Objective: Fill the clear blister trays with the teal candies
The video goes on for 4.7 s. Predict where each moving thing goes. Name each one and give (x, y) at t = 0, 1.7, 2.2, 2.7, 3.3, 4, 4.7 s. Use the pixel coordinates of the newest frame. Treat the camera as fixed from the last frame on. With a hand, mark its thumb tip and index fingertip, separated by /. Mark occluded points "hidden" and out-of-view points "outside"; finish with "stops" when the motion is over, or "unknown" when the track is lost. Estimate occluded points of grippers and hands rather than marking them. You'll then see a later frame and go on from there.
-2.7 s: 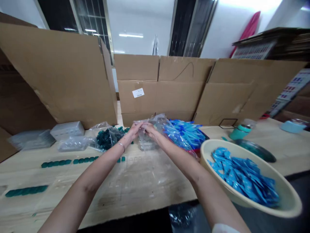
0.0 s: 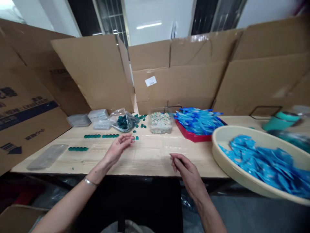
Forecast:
clear bag of teal candies: (124, 121) (108, 109) (92, 117) (101, 116) (121, 119) stops
bunch of loose teal candies: (141, 118) (141, 118) (141, 118) (141, 118) (140, 124) (136, 124) hidden
left hand: (132, 139)/(131, 135) (104, 100)/(105, 99) (88, 105)/(88, 105) (99, 106)/(99, 105) (120, 110)/(122, 109) (113, 114)/(112, 111) (112, 113)/(115, 113)
right hand: (176, 159)/(172, 155) (133, 110)/(131, 111) (121, 116)/(126, 113) (133, 116)/(133, 115) (140, 115)/(143, 115) (133, 123)/(135, 122) unknown

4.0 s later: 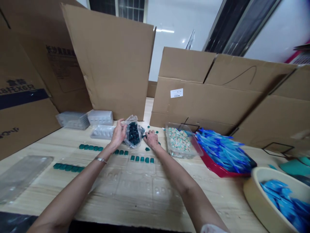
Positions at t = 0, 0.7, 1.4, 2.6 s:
left hand: (127, 125)/(125, 120) (125, 123)/(128, 123) (121, 123)/(122, 121) (122, 125)/(123, 124)

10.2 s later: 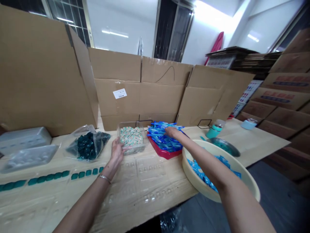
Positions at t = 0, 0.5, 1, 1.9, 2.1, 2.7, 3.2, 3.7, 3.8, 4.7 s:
clear bag of teal candies: (88, 144) (87, 144) (91, 143) (98, 143) stops
handful of teal candies: hidden hidden hidden (97, 139) (96, 140) (82, 157) (65, 196) outside outside outside
teal candy: hidden hidden hidden hidden hidden hidden hidden (35, 211) (21, 224) outside
left hand: (124, 145)/(121, 137) (88, 146)/(84, 140) unknown
right hand: (165, 134)/(166, 133) (153, 136)/(156, 138) (101, 143)/(100, 135) (113, 164)/(109, 164) (121, 168)/(116, 169) (110, 157)/(110, 152) (78, 179)/(78, 173) (28, 216)/(35, 206) (11, 230)/(19, 220) outside

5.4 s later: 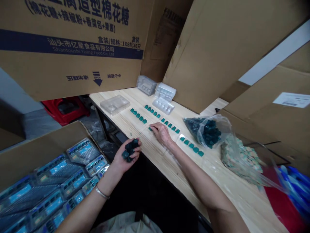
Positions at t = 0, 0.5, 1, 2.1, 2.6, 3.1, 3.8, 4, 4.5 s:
handful of teal candies: (130, 150) (132, 149) (133, 148) (142, 143) (149, 143) (147, 144) (135, 150) (135, 149) (143, 148)
left hand: (135, 141)/(138, 139) (136, 140)/(139, 139) (136, 140)/(140, 138) (143, 134)/(146, 135) (152, 133)/(155, 133) (149, 132)/(153, 133) (139, 139)/(143, 139) (138, 137)/(143, 138) (147, 134)/(152, 138)
right hand: (151, 127)/(149, 127) (153, 128)/(150, 126) (149, 132)/(145, 130) (148, 137)/(146, 135) (156, 137)/(155, 134) (162, 133)/(160, 130) (152, 133)/(150, 135) (151, 133)/(149, 138) (151, 136)/(148, 130)

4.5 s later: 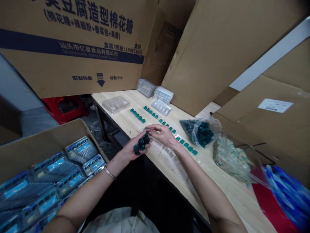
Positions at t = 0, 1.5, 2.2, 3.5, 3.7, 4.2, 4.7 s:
handful of teal candies: (141, 144) (147, 141) (151, 140) (142, 141) (147, 142) (151, 143) (148, 144)
teal candy: hidden (155, 133) (159, 132) (149, 137) (148, 138) (159, 133) (159, 134)
left hand: (146, 131)/(150, 135) (155, 135)/(155, 135) (160, 135)/(159, 136) (146, 131)/(149, 133) (152, 130)/(152, 134) (158, 133)/(158, 136) (156, 136)/(156, 136)
right hand: (149, 133)/(146, 128) (158, 132)/(157, 134) (162, 134)/(159, 131) (152, 135)/(150, 132) (149, 139)/(146, 137) (160, 136)/(159, 130) (161, 137)/(159, 134)

